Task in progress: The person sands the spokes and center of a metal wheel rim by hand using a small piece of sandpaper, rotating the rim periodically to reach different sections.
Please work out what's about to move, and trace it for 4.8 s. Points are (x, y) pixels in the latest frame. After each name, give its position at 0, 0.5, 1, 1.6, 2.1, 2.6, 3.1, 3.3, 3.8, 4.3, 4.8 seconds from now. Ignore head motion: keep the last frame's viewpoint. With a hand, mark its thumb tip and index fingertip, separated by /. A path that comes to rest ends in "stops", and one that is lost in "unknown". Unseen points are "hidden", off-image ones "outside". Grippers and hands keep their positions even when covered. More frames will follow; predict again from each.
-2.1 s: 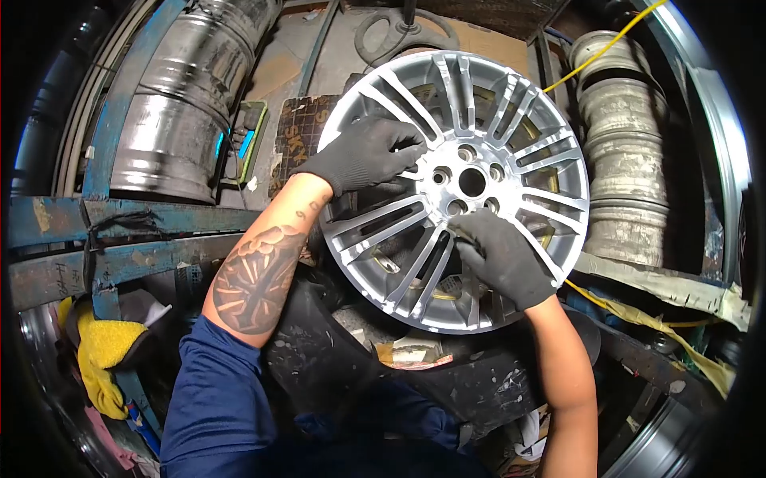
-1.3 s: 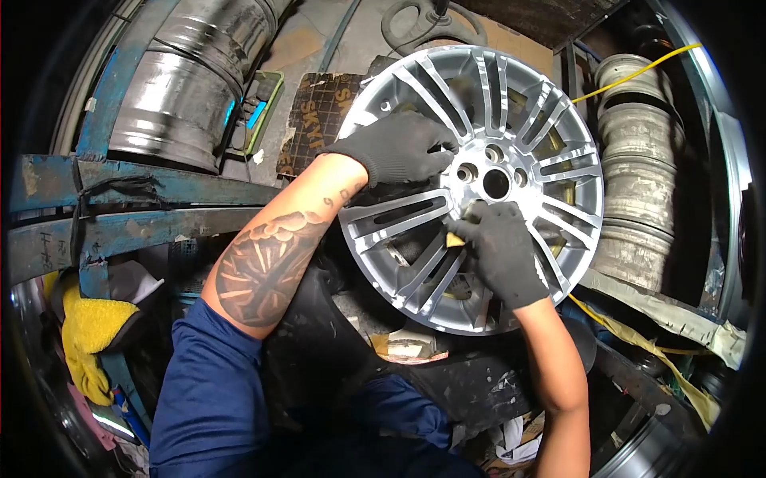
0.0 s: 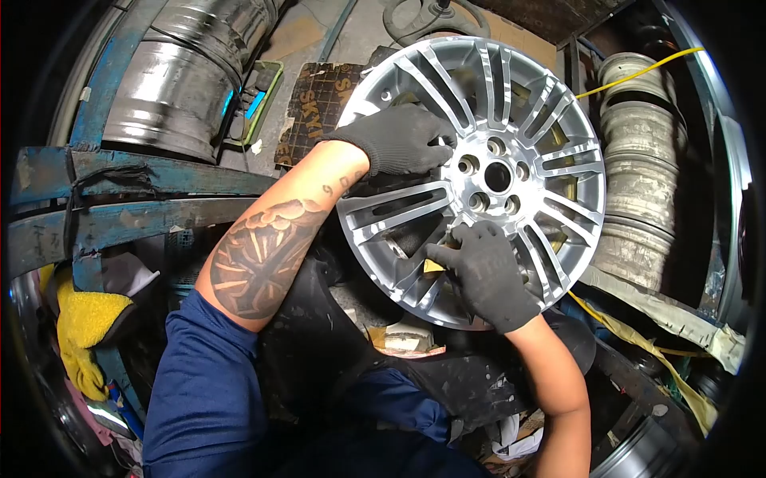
small yellow and grey sandpaper piece: (436, 261) (445, 248) (473, 224) (400, 313) (412, 289) (424, 273) (435, 267) (589, 198) (590, 218) (524, 224) (467, 253)
left hand: (450, 156)/(450, 144) (448, 157)/(450, 143) (448, 155)/(446, 143) (445, 156)/(445, 142) (443, 152)/(441, 139) (439, 144)/(437, 131) (400, 93)/(396, 87) (390, 76)/(384, 70) (388, 80)/(400, 74) (396, 73)/(401, 69) (418, 75)/(412, 70)
right hand: (457, 263)/(444, 244) (461, 261)/(441, 238) (484, 239)/(477, 219) (415, 311)/(385, 284) (428, 298)/(403, 268) (441, 279)/(427, 255) (451, 282)/(434, 247) (587, 212)/(585, 209) (597, 209)/(584, 213) (530, 237)/(520, 214) (477, 257)/(468, 242)

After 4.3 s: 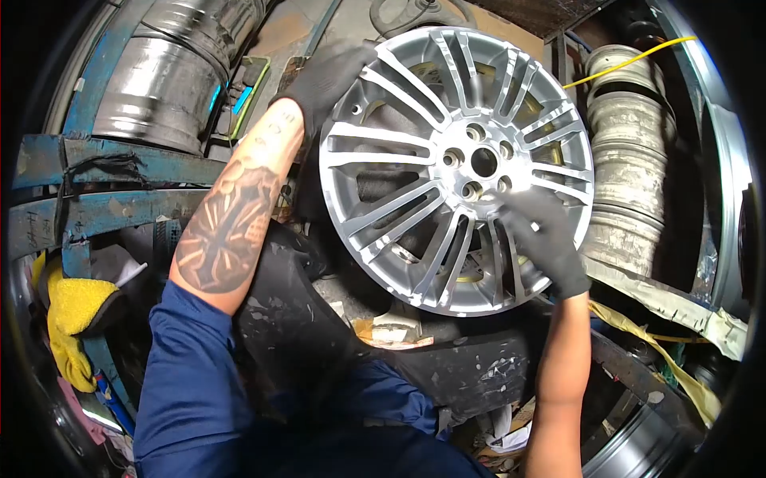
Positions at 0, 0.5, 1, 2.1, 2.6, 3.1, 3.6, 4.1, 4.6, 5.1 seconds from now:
silver alloy wheel rim: (479, 165) (477, 164) (475, 164) (475, 165) (475, 166) (459, 166) stops
small yellow and grey sandpaper piece: (505, 206) (448, 237) (442, 252) (432, 254) (414, 230) (392, 219) (360, 257) (345, 260) stops
left hand: (374, 61)/(380, 58) (395, 61)/(390, 58) (395, 68)/(393, 65) (392, 86)/(390, 80) (383, 125)/(387, 90) (371, 209)/(363, 205) (356, 120)/(355, 113) (363, 132)/(369, 123) (359, 134)/(365, 126) (364, 136)/(378, 125)
right hand: (511, 218)/(501, 196) (459, 240)/(449, 226) (451, 266)/(437, 246) (447, 281)/(434, 258) (433, 239)/(426, 225) (398, 223)/(395, 217) (373, 278)/(364, 260) (371, 269)/(343, 241) stops

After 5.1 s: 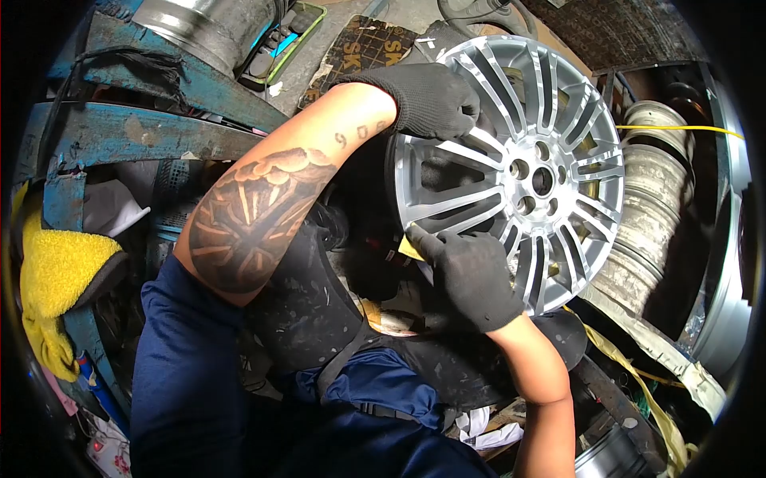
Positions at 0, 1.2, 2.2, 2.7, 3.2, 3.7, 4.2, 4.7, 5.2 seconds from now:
small yellow and grey sandpaper piece: (410, 246) (412, 247) (423, 258) (410, 251) (408, 258) (409, 252) (544, 223) (557, 247) (514, 227)
left hand: (466, 126)/(473, 119) (461, 122)/(465, 112) (462, 122)/(462, 115) (461, 124)/(458, 117) (464, 125)/(467, 116) (456, 117)/(468, 105) (422, 197)/(485, 153) (434, 202)/(507, 170) (474, 207)/(537, 164)
right hand: (433, 257)/(413, 226) (435, 257)/(414, 227) (450, 273)/(421, 234) (433, 263)/(412, 227) (433, 266)/(413, 236) (435, 263)/(412, 230) (526, 234)/(536, 209) (543, 258)/(564, 252) (511, 247)/(515, 221)

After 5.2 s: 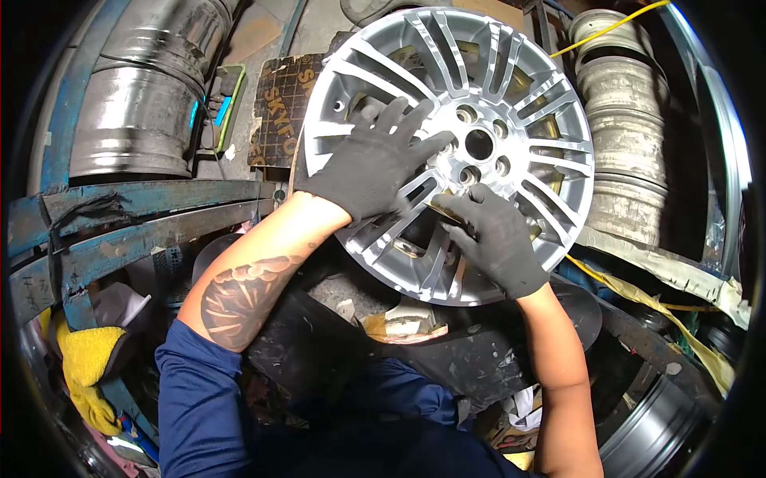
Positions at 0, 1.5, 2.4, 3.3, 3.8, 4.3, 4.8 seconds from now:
small yellow and grey sandpaper piece: (448, 208) (423, 203) (425, 201) (404, 219) (461, 187) (497, 178) (485, 174)
left hand: (406, 202)/(449, 133) (380, 137)/(390, 86) (378, 138)/(393, 86) (371, 127)/(385, 86) (398, 127)/(410, 108) (476, 172)/(458, 177) (460, 172)/(452, 174)
right hand: (453, 229)/(446, 201) (430, 240)/(415, 203) (443, 233)/(421, 203) (440, 233)/(420, 201) (471, 210)/(458, 189) (489, 191)/(480, 190) (485, 186)/(477, 163)

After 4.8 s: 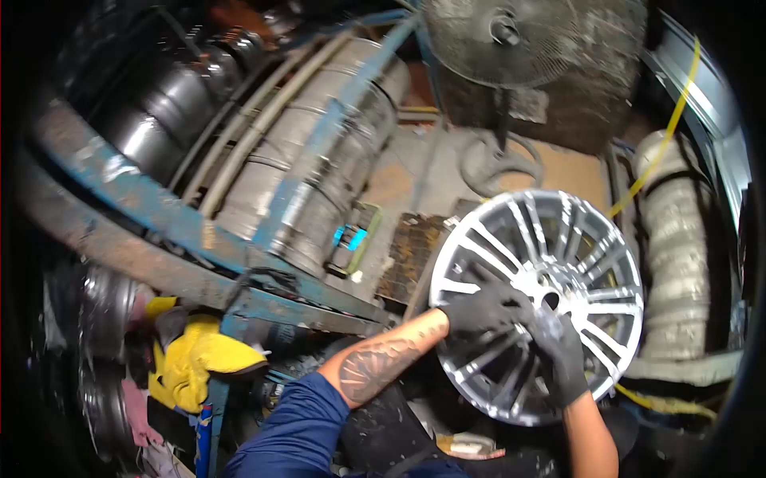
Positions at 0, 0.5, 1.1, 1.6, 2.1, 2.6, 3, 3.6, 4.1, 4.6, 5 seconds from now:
small yellow and grey sandpaper piece: (541, 320) (543, 316) (511, 341) (499, 344) (505, 339) (501, 343) (525, 337) (507, 338) (503, 340) (538, 331) (507, 339)
left hand: (526, 320)/(522, 321) (529, 312)/(522, 314) (499, 288)/(491, 288) (498, 290)/(493, 288) (499, 291)/(494, 288) (498, 293)/(495, 289) (498, 295)/(493, 291) (498, 287)/(493, 285) (490, 298)/(485, 283) (487, 296)/(492, 283) (486, 297)/(493, 282)
right hand: (538, 327)/(536, 314) (546, 323)/(539, 309) (521, 360)/(512, 334) (501, 372)/(499, 341) (510, 364)/(505, 338) (518, 355)/(506, 339) (540, 356)/(523, 329) (516, 355)/(507, 340) (511, 357)/(506, 345) (539, 343)/(528, 325) (520, 359)/(503, 337)

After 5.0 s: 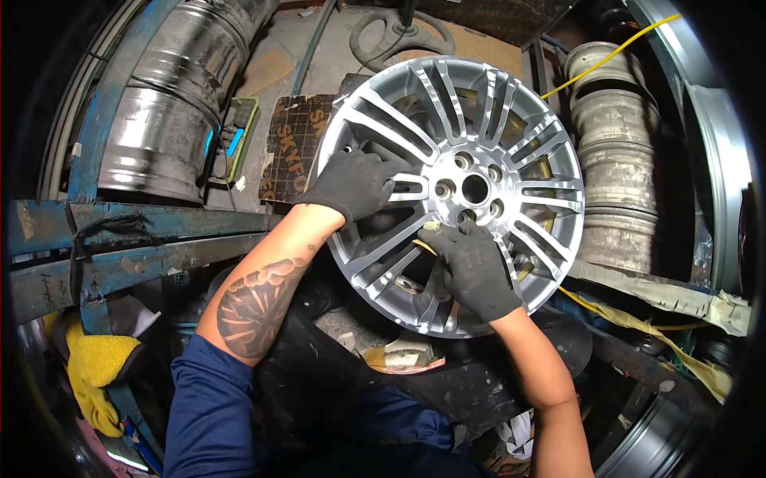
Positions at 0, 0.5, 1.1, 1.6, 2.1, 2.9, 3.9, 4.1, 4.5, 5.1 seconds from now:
small yellow and grey sandpaper piece: (427, 240) (423, 243) (405, 256) (413, 246) (451, 226) (485, 221) (461, 214) (461, 216) (470, 207) (454, 224)
left hand: (392, 187)/(399, 167) (390, 186)/(399, 168) (390, 185)/(404, 167) (390, 185)/(405, 167) (391, 186)/(402, 168) (418, 271)/(425, 233) (401, 252)/(399, 221) (398, 263)/(394, 222) (414, 253)/(417, 213) (417, 245)/(398, 226)
right hand: (448, 265)/(423, 238) (428, 282)/(416, 247) (407, 291)/(396, 262) (417, 281)/(406, 251) (463, 250)/(450, 224) (481, 217)/(469, 211) (462, 237)/(456, 211) (462, 233)/(457, 201) (469, 214)/(456, 201) (455, 239)/(449, 213)

